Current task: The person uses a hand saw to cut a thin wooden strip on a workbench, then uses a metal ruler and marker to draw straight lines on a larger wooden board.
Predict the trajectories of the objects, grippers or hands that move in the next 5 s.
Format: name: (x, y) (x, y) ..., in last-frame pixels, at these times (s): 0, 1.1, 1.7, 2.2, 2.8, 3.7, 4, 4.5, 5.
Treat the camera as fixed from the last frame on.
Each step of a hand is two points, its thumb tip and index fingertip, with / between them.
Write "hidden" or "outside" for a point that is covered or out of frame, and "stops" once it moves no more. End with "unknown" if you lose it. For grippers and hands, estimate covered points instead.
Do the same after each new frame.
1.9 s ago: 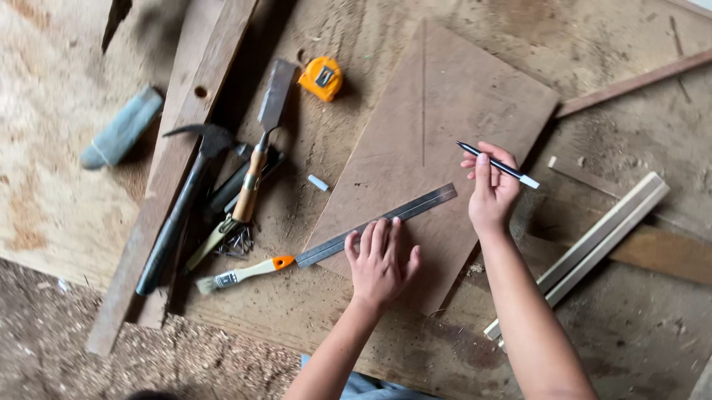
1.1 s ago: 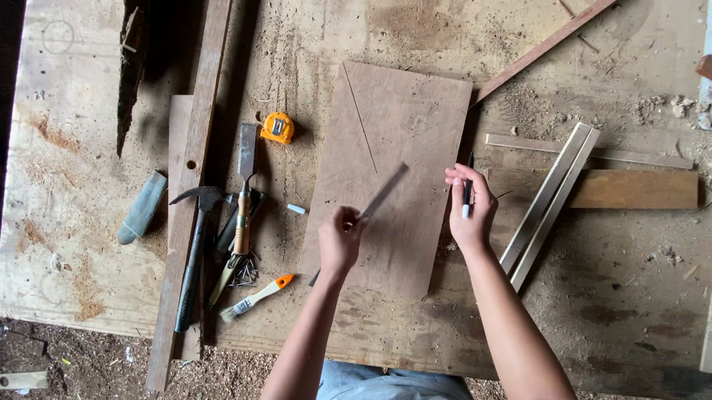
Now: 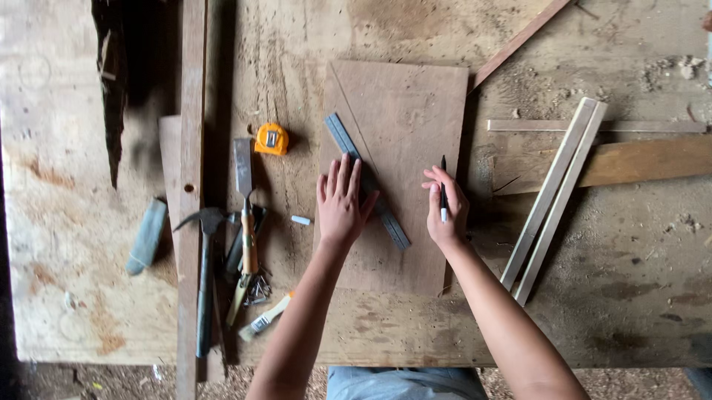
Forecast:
metal ruler: (368, 180) (371, 174) (373, 174) (376, 182) (385, 206) (406, 241) (419, 255) (415, 250) (404, 234)
left hand: (376, 192)/(356, 159) (383, 187)/(362, 150) (385, 188)/(365, 152) (387, 199)/(369, 164) (396, 225)/(378, 192) (418, 256)/(399, 225) (429, 269)/(410, 237) (416, 249)/(404, 220) (402, 234)/(390, 208)

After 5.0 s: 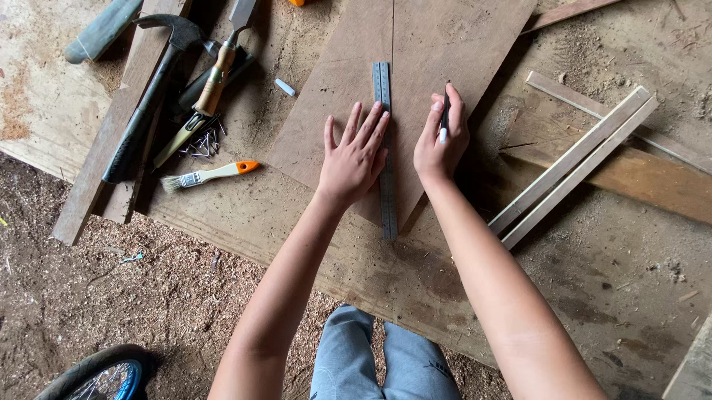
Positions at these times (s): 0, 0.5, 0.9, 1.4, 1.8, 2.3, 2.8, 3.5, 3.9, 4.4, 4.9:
black marker with white end: (445, 112) (446, 111) (442, 112) (436, 112) (419, 118) (437, 106) (423, 89) (421, 88) (417, 78) (413, 49) (412, 51)
right hand: (440, 102)/(448, 85) (440, 102)/(449, 85) (439, 102)/(447, 86) (430, 103)/(438, 83) (414, 111)/(417, 89) (423, 96)/(430, 94) (409, 83)/(413, 80) (407, 82)/(412, 80) (404, 70)/(408, 77) (398, 54)/(403, 59) (397, 57)/(404, 62)

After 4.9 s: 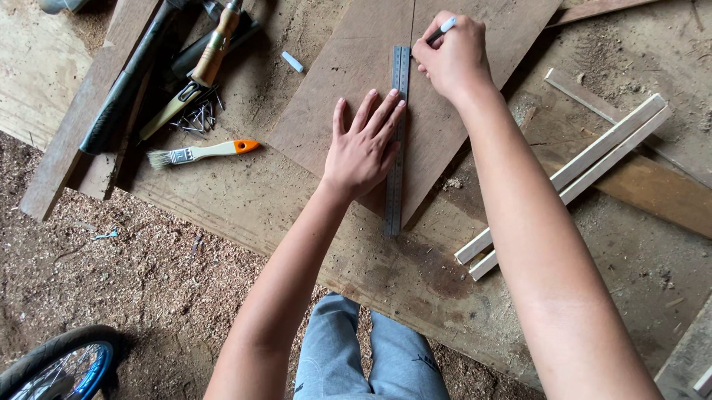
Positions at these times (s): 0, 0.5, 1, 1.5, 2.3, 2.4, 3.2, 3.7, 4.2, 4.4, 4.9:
metal ruler: (397, 141) (398, 141) (397, 141) (397, 141) (397, 139) (396, 139) (397, 135) (384, 137) (383, 111) (385, 113) (383, 106)
black marker with white end: (435, 36) (436, 35) (433, 61) (436, 49) (434, 115) (433, 128) (479, 210) (473, 211) (398, 143) (396, 149) (431, 141)
left hand: (398, 145)/(402, 100) (398, 145)/(401, 100) (396, 145)/(400, 100) (397, 145)/(400, 101) (399, 141)/(399, 100) (399, 143)/(400, 99) (396, 142)/(400, 98) (392, 154)/(365, 148) (362, 98)/(350, 90) (337, 108)/(331, 100) (374, 109)/(370, 100)
right hand: (417, 40)/(424, 47) (419, 40)/(424, 45) (416, 57)/(421, 64) (421, 45)/(426, 53) (414, 113)/(420, 118) (414, 126)/(420, 132) (461, 190)/(459, 183) (448, 198)/(460, 179) (368, 143)/(400, 123) (372, 147)/(394, 133) (407, 126)/(441, 122)

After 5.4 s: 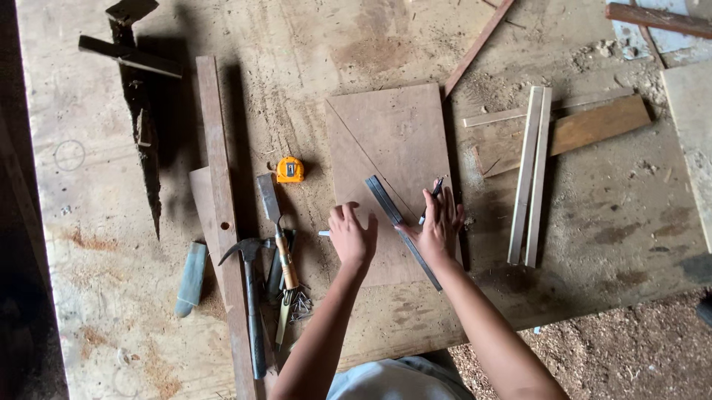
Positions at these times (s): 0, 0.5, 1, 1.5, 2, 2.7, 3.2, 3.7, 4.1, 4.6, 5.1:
metal ruler: (404, 232) (403, 197) (408, 186) (408, 191) (395, 195) (378, 195) (385, 165) (384, 162) stops
black marker with white end: (431, 201) (427, 172) (438, 167) (463, 156) (450, 146) (413, 159) (416, 147) (415, 132) (408, 117) (404, 113) (403, 111)
rectangular plywood board: (394, 183) (395, 179) (417, 191) (418, 193) (406, 198) (390, 207) stops
long reddish wooden strip: (482, 40) (482, 40) (482, 40) (485, 36) (499, 61) (487, 78) stops
left hand: (374, 217)/(356, 206) (383, 213)/(350, 203) (410, 234)/(384, 219) (410, 171)/(401, 146) (391, 180)/(378, 158) (384, 177)/(379, 153) (386, 148)/(376, 119) (386, 146)/(379, 116) stops
right hand: (395, 226)/(430, 187) (401, 184)/(425, 161) (412, 175)/(435, 156) (439, 163)/(467, 139) (424, 156)/(444, 135) (396, 169)/(408, 143) (408, 158)/(415, 132) (405, 126)/(406, 118) (397, 113)/(402, 108) (394, 108)/(398, 102) (393, 108)/(396, 102)

